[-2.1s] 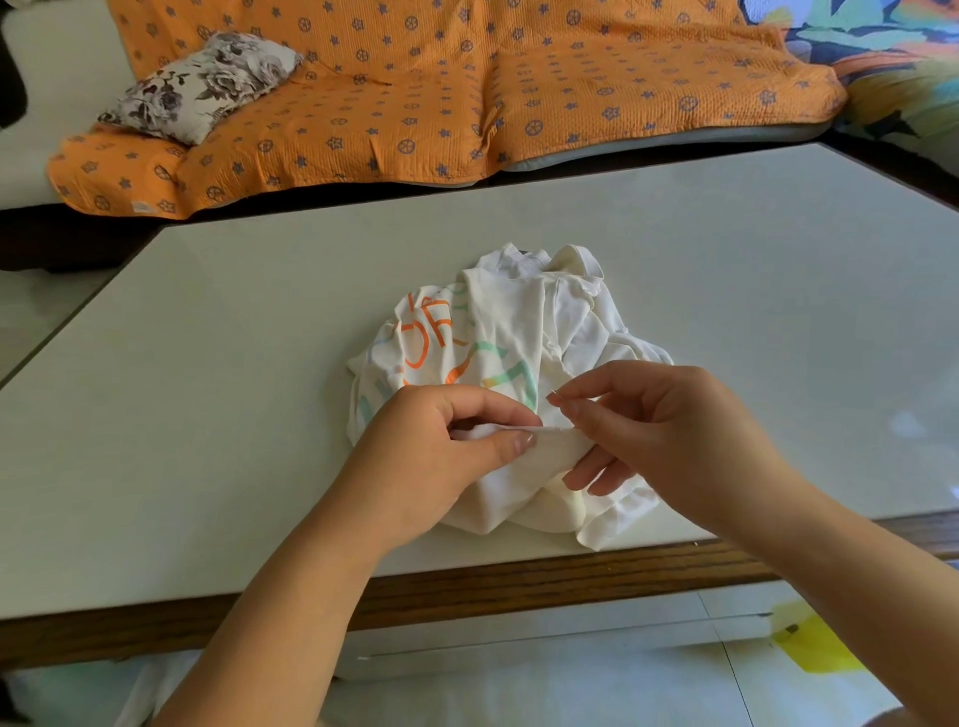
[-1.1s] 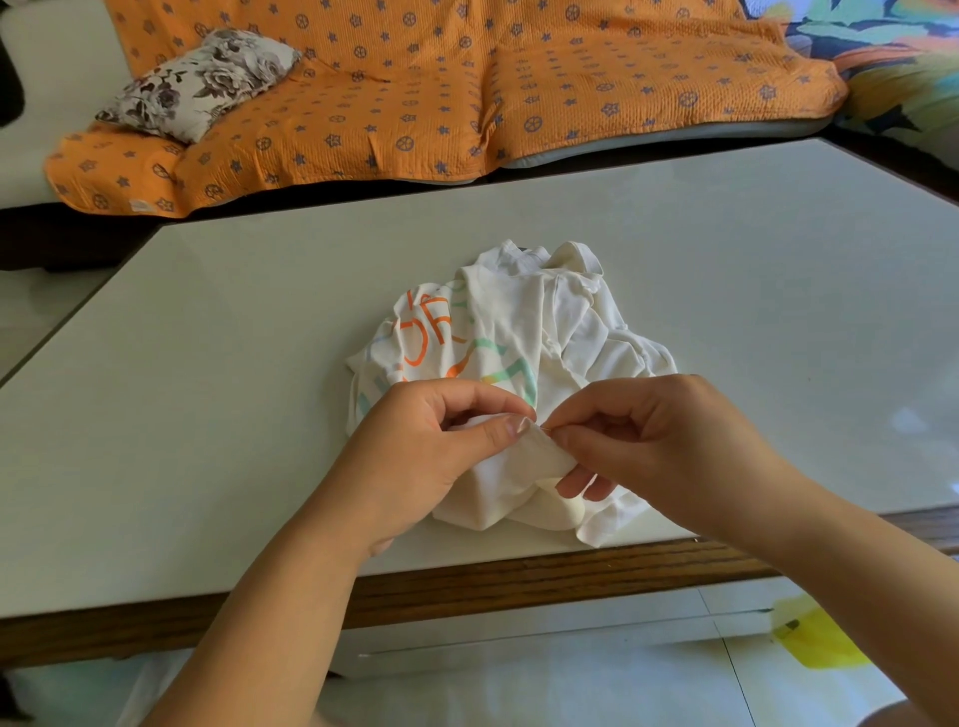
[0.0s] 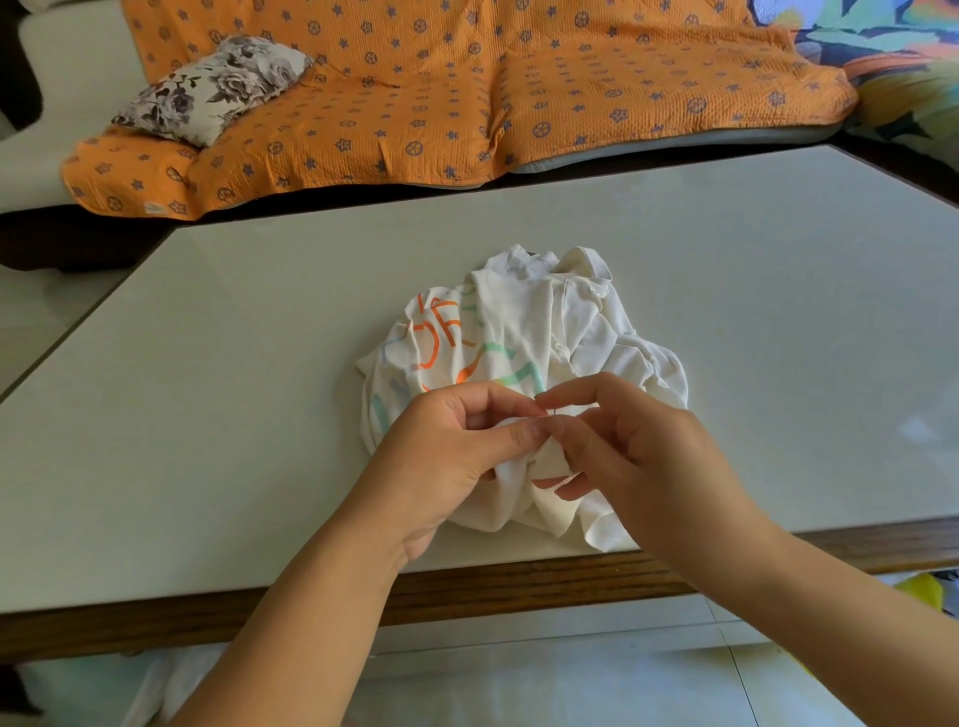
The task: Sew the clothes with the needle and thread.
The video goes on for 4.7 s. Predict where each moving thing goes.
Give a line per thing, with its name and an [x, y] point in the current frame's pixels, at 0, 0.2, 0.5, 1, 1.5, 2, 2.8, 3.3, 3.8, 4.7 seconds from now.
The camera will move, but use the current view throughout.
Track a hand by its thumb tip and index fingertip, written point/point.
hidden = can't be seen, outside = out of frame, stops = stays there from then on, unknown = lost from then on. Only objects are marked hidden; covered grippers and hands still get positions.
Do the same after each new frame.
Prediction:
sewing needle with white thread: [548, 412] [548, 404] [635, 310] [666, 299] [556, 387] [577, 378] [541, 418] [545, 423] [553, 407] [725, 256]
left hand: [553, 429]/[557, 422] [555, 433]/[558, 429] [558, 443]/[559, 441] [550, 470]/[556, 470] [538, 433]/[545, 432] [533, 418]/[542, 413] [526, 413]/[540, 407] [538, 422]/[551, 419] [553, 426]/[578, 424] [557, 426]/[578, 420]
right hand: [555, 418]/[538, 409] [569, 390]/[554, 402] [621, 328]/[617, 327] [683, 304]/[666, 310] [585, 386]/[562, 396] [591, 399]/[583, 415] [562, 429]/[543, 439] [564, 428]/[551, 443] [561, 409]/[551, 407] [699, 282]/[703, 277]

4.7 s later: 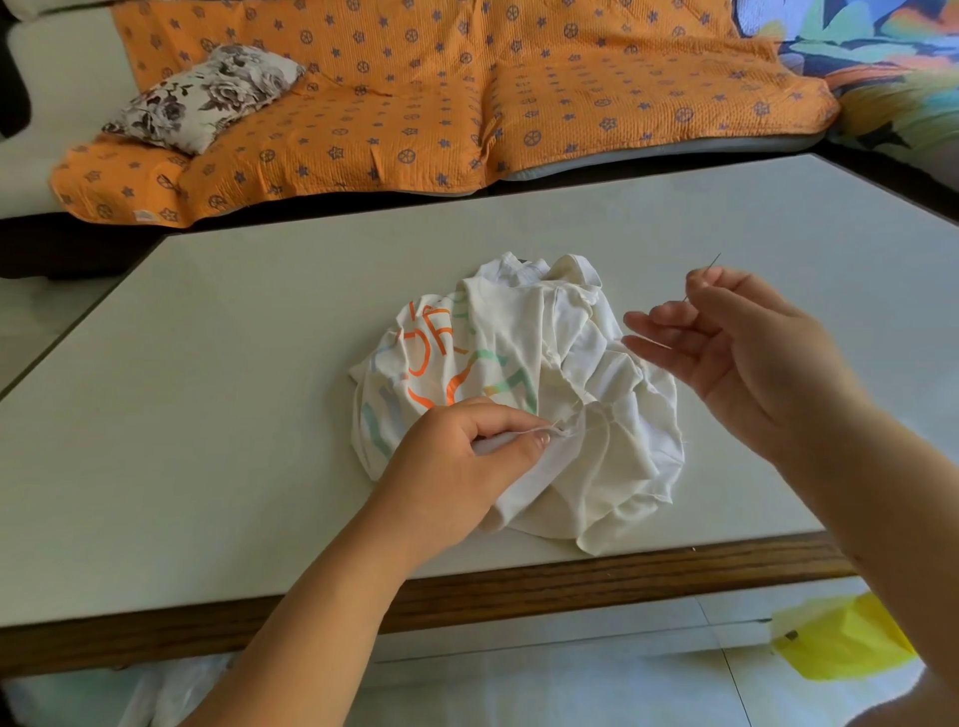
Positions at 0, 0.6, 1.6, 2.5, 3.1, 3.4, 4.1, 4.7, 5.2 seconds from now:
sewing needle with white thread: [710, 265] [697, 277] [549, 415] [550, 440] [543, 442] [542, 417] [536, 416] [558, 418] [701, 278]
left hand: [548, 433]/[568, 426] [534, 435]/[552, 429] [518, 428]/[539, 427] [518, 424]/[535, 422] [527, 429]/[544, 428] [539, 420]/[547, 422] [546, 431]/[550, 433] [551, 433]/[553, 431] [537, 433]/[545, 432]
right hand: [685, 290]/[689, 285] [702, 293]/[692, 294] [584, 427]/[554, 426] [576, 438]/[552, 442] [564, 440]/[550, 446] [556, 427]/[545, 437] [552, 424]/[532, 425] [570, 395]/[564, 407] [683, 302]/[680, 298]

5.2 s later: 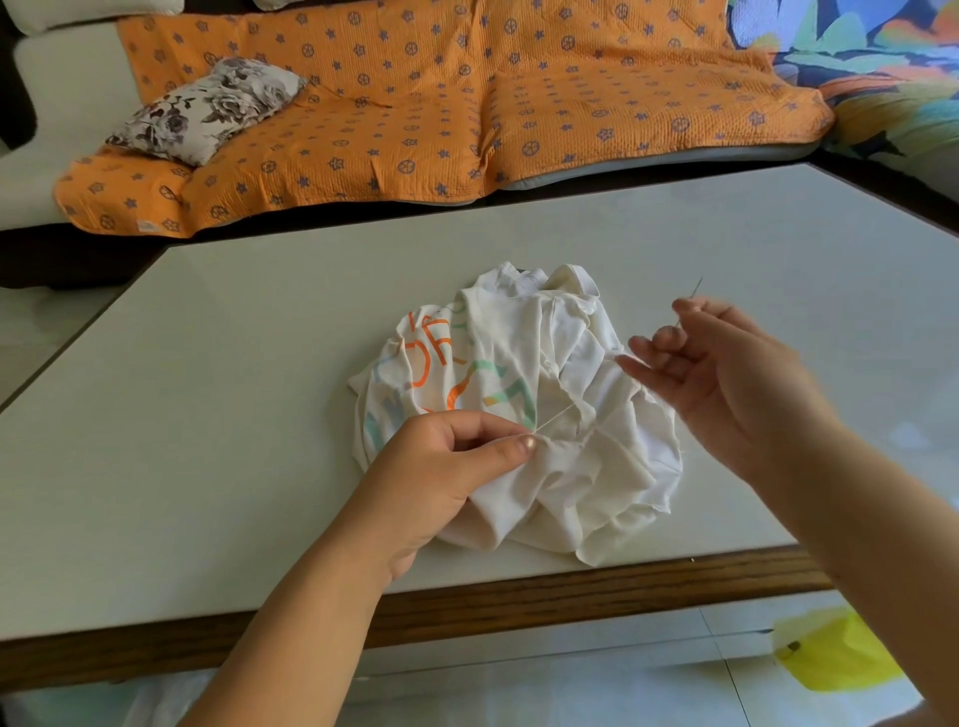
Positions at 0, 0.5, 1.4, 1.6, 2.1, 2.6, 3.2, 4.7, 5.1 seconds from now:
sewing needle with white thread: [695, 289] [749, 270] [566, 385] [567, 380] [563, 387] [549, 426] [546, 431] [745, 251] [723, 268]
left hand: [534, 444]/[542, 443] [519, 450]/[529, 446] [529, 458]/[530, 455] [529, 470]/[527, 439] [530, 427]/[540, 430] [520, 420]/[537, 416] [535, 429]/[549, 428] [548, 449]/[558, 444] [537, 456]/[553, 450]
right hand: [677, 313]/[674, 310] [750, 282]/[745, 283] [584, 400]/[580, 411] [584, 398]/[579, 407] [577, 403]/[574, 411] [576, 442]/[558, 445] [568, 444]/[551, 449] [720, 266]/[720, 272] [721, 279]/[713, 286]

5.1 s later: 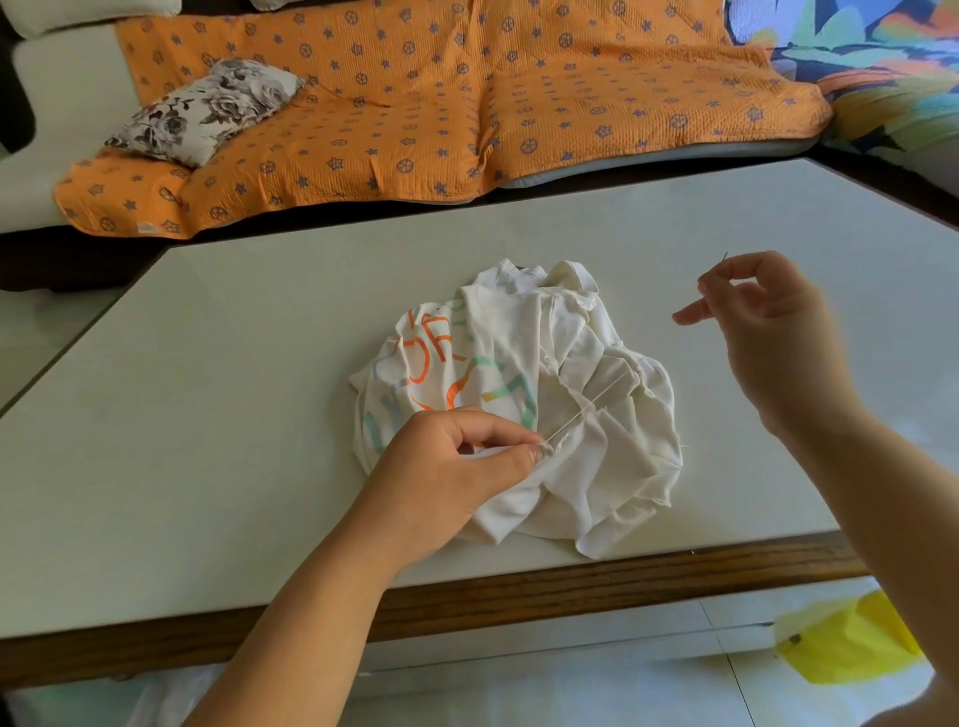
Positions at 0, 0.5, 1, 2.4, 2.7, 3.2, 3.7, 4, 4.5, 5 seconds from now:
sewing needle with white thread: [721, 262] [573, 363] [540, 430] [535, 443] [534, 432] [533, 432] [664, 306] [708, 269] [538, 413] [556, 403]
left hand: [536, 450]/[552, 444] [539, 447]/[552, 445] [524, 445]/[539, 448] [535, 449]/[539, 437] [536, 447]/[535, 437] [550, 440]/[550, 434] [539, 448]/[544, 441] [527, 458]/[533, 456] [528, 439]/[534, 430] [517, 441]/[522, 431]
right hand: [719, 273]/[711, 280] [604, 352]/[594, 362] [569, 435]/[545, 440] [553, 440]/[537, 451] [545, 440]/[529, 440] [547, 427]/[536, 436] [654, 312]/[655, 310] [701, 285]/[698, 287] [562, 418]/[557, 430] [568, 419]/[561, 426]

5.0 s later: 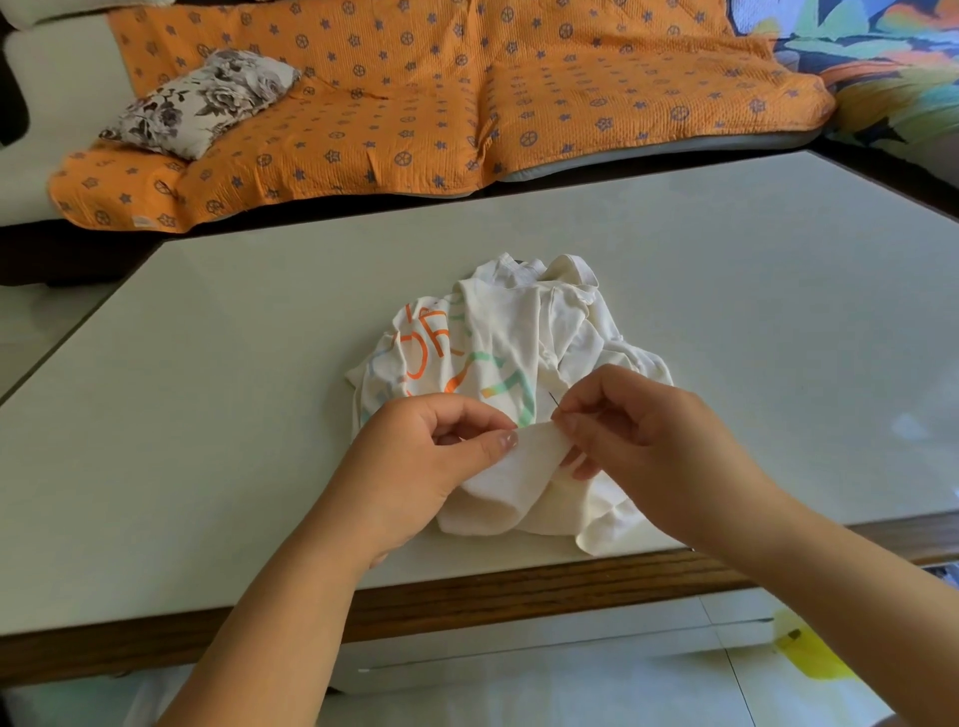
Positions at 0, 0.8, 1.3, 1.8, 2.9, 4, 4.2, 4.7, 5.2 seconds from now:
sewing needle with white thread: [554, 399] [523, 436] [536, 429] [588, 370] [573, 381] [545, 446] [544, 450] [538, 430] [523, 417]
left hand: [515, 437]/[520, 427] [513, 433]/[522, 425] [533, 428]/[544, 419] [552, 449]/[564, 449] [544, 443]/[550, 440] [520, 441]/[529, 442] [523, 441]/[531, 441] [534, 438]/[538, 435] [542, 424]/[545, 430]
right hand: [567, 414]/[560, 422] [554, 452]/[528, 452] [544, 433]/[551, 442] [600, 358]/[589, 377] [609, 367]/[601, 373] [569, 445]/[549, 453] [565, 447]/[548, 455] [544, 444]/[536, 446] [539, 423]/[524, 425]

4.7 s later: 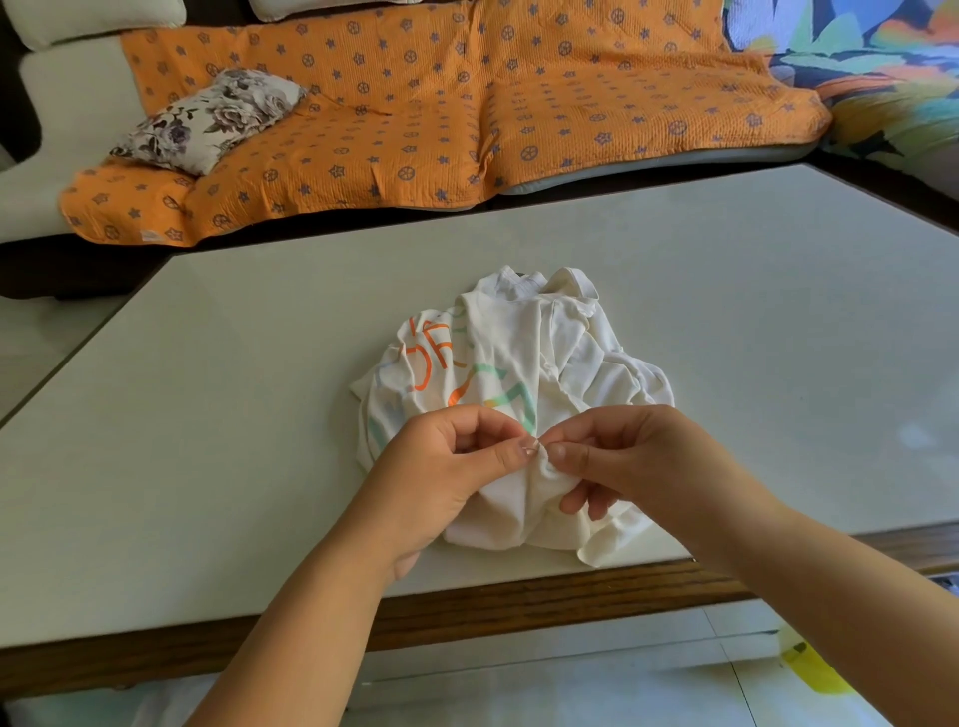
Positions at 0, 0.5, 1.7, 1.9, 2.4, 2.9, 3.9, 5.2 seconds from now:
white printed T-shirt: [517, 403] [518, 399] [531, 411] [540, 405] [535, 416] [525, 372] [522, 390] [526, 389]
sewing needle with white thread: [539, 441] [525, 428] [678, 314] [726, 274] [697, 321] [556, 396] [561, 392] [554, 421]
left hand: [536, 448]/[540, 445] [543, 435]/[546, 441] [553, 439]/[558, 438] [554, 435]/[555, 434] [508, 412]/[513, 411] [536, 405]/[544, 400] [542, 416]/[547, 411] [554, 430]/[552, 423]
right hand: [546, 455]/[538, 457] [541, 434]/[526, 436] [653, 323]/[656, 324] [698, 300]/[698, 306] [709, 329]/[697, 335] [570, 402]/[569, 414] [574, 409]/[574, 415] [563, 426]/[557, 439]

